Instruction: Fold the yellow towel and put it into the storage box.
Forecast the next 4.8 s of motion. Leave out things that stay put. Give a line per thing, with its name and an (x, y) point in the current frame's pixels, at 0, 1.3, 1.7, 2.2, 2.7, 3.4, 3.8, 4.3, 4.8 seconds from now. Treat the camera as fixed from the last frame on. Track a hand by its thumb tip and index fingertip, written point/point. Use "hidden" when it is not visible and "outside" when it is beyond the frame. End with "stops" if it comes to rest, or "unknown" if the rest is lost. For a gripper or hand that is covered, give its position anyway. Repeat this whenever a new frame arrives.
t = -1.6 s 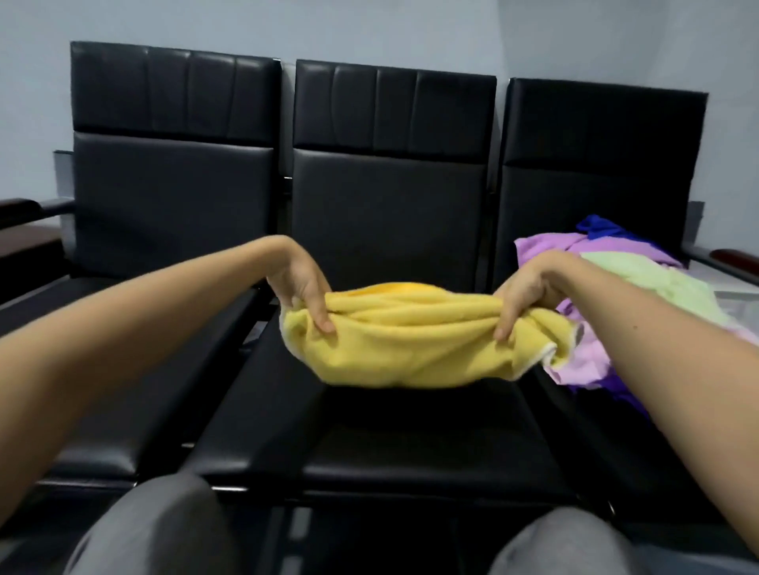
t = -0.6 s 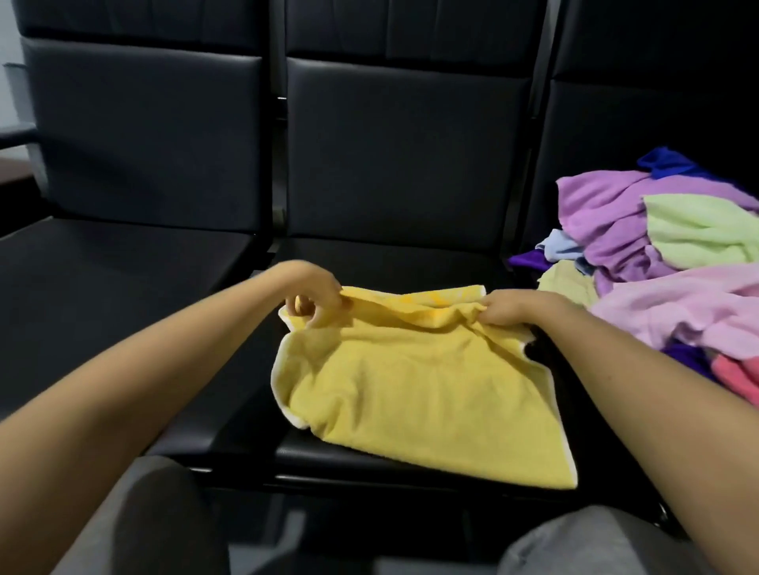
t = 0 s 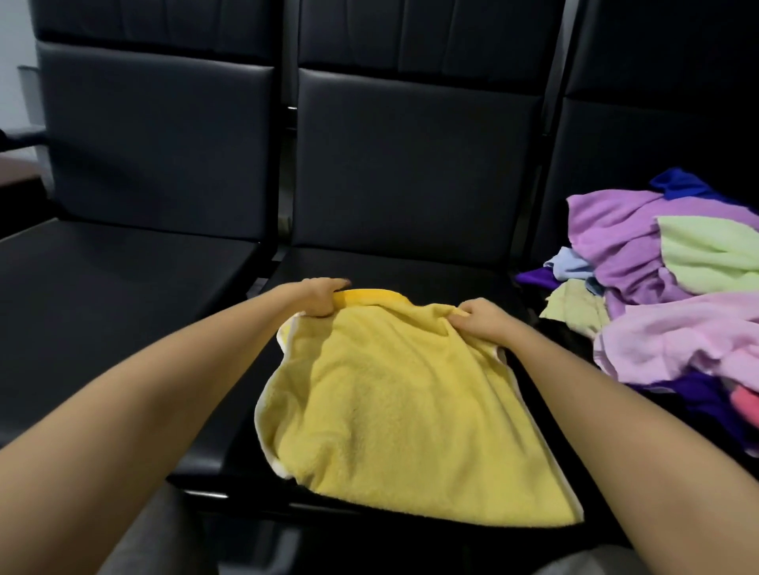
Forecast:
yellow towel: (403, 409) (364, 374) (376, 389) (376, 386) (378, 386) (383, 385) (398, 357) (398, 365) (403, 235)
left hand: (330, 308)/(344, 289) (328, 204)/(344, 200) (307, 278)/(322, 279) (286, 257)/(302, 256) (306, 259)/(321, 258) (294, 264)/(305, 263) (287, 231)/(289, 221) (289, 250)/(281, 257) (310, 122)/(312, 118)
right hand: (446, 318)/(450, 327) (424, 346)/(429, 349) (434, 365)/(435, 373) (441, 283)/(444, 296) (452, 348)/(439, 346) (491, 340)/(490, 340) (548, 240)/(516, 235) (525, 266)/(522, 265) (555, 136)/(537, 129)

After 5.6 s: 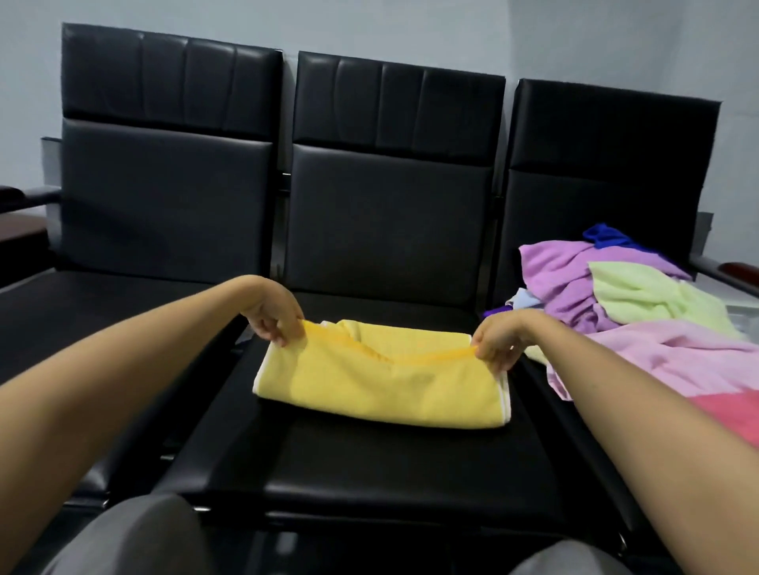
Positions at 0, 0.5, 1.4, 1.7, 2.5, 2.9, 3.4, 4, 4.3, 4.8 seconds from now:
yellow towel: (385, 379) (372, 364) (377, 382) (378, 383) (383, 368) (393, 372) (381, 376) (405, 287) (399, 307) (391, 352)
left hand: (296, 339)/(297, 341) (333, 336)/(321, 325) (292, 327)/(296, 330) (310, 334)/(292, 342) (340, 329)/(341, 296) (392, 351)/(390, 337) (353, 353)/(342, 352) (366, 263)/(362, 263) (361, 325)/(362, 321) (357, 329)/(342, 335)
right hand: (484, 357)/(477, 362) (413, 363)/(415, 342) (419, 368)/(428, 352) (449, 357)/(444, 365) (457, 340)/(452, 307) (415, 349)/(415, 324) (428, 367)/(434, 368) (453, 272)/(449, 264) (439, 341)/(435, 343) (428, 338)/(437, 354)

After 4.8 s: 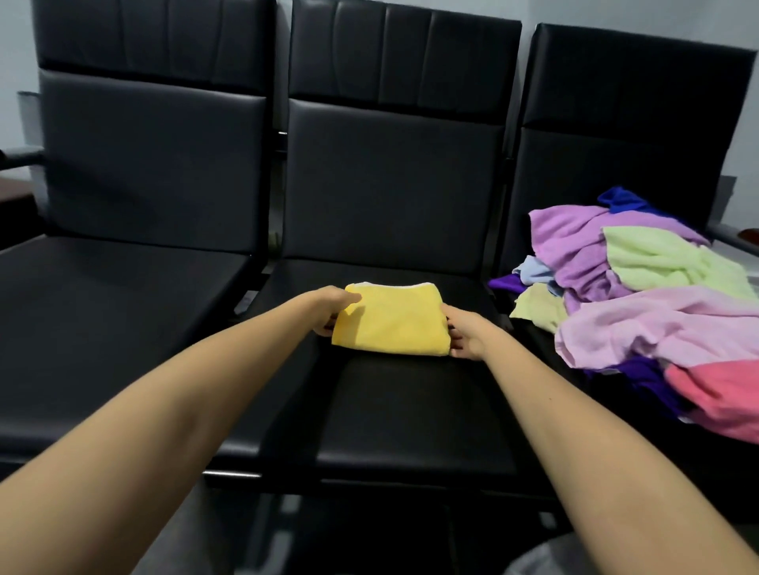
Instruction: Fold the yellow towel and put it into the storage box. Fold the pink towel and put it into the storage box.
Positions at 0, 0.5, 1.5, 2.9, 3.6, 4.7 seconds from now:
yellow towel: (394, 319) (416, 317) outside outside hidden hidden
light pink towel: (658, 327) (658, 327) (658, 327) (658, 327) (658, 327) (701, 354)
left hand: (358, 295)/(343, 302) (401, 299)/(384, 296) unknown
right hand: (433, 305)/(441, 322) (449, 315)/(454, 315) outside outside/(755, 544) (727, 328)/(714, 324) outside

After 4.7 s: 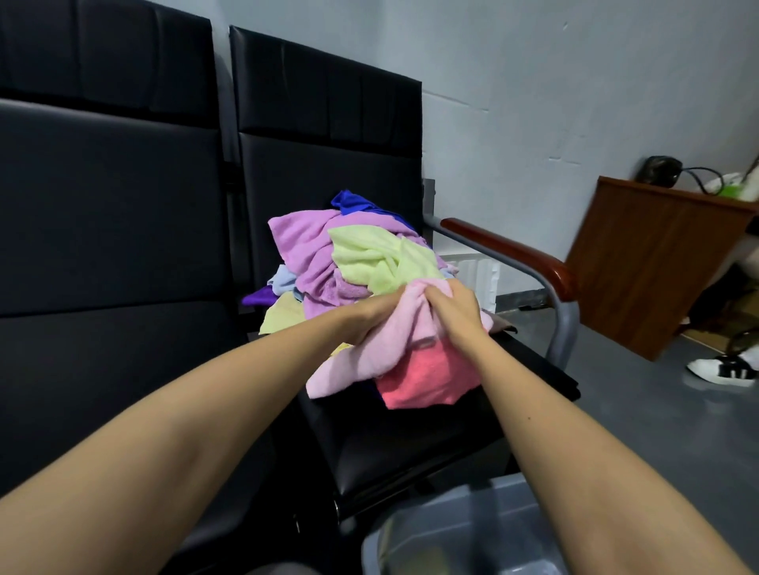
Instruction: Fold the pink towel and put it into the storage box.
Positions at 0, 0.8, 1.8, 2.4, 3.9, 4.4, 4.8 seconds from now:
light pink towel: (397, 332) (397, 266) (83, 299) (17, 360) outside (2, 350) outside
left hand: (413, 277)/(425, 301) (373, 199)/(398, 215) (89, 245)/(75, 261) outside outside outside outside
right hand: (425, 282)/(425, 286) (434, 298)/(442, 285) (156, 275)/(150, 272) (28, 412)/(33, 363) outside/(15, 348) (135, 297)/(120, 288) (142, 348)/(139, 335)

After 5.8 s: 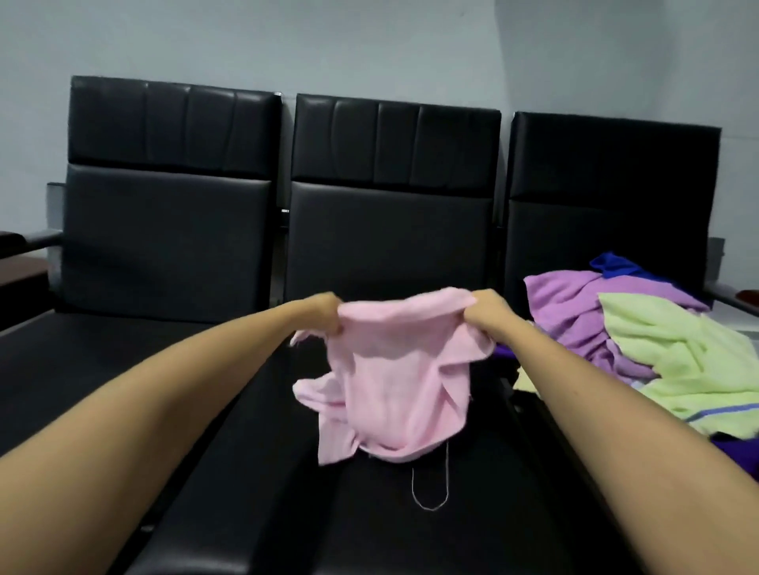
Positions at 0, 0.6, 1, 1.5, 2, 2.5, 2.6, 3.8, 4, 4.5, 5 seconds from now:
light pink towel: (394, 370) (407, 283) (408, 469) (390, 452) (383, 457) (375, 442) (378, 442) (384, 454) stops
left hand: (334, 319)/(334, 317) (331, 242)/(346, 235) unknown
right hand: (471, 302)/(465, 309) (492, 276)/(487, 266) (488, 439)/(478, 440) (447, 366)/(446, 366) (430, 372)/(424, 352) (357, 359)/(342, 342) (379, 361)/(372, 354) (464, 415)/(456, 406) (449, 418)/(433, 413) (456, 371)/(450, 373) (466, 409)/(451, 393)

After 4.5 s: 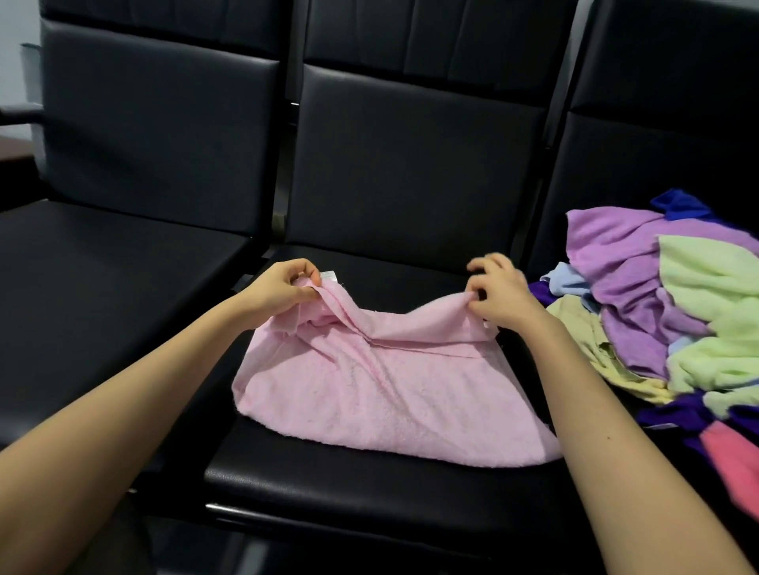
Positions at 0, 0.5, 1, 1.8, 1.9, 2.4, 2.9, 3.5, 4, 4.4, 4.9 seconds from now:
light pink towel: (385, 382) (386, 382) (389, 377) (387, 378) (386, 379) (387, 376) (392, 379) (399, 379) (396, 363) (424, 290) (417, 219)
left hand: (316, 293)/(318, 287) (314, 292)/(317, 287) (319, 292)/(311, 292) (305, 276)/(297, 293) (305, 278)/(300, 292) (296, 290)/(297, 301) (291, 307)/(282, 316) (307, 295)/(311, 291) (296, 250)/(303, 246) (303, 142)/(308, 134) (304, 85)/(306, 70)
right hand: (474, 303)/(466, 304) (480, 345)/(465, 327) (494, 300)/(498, 291) (460, 344)/(463, 327) (456, 357)/(461, 336) (482, 313)/(488, 325) (500, 306)/(507, 326) (501, 330)/(512, 346) (524, 280)/(521, 283) (586, 170)/(586, 178) (597, 104)/(592, 101)

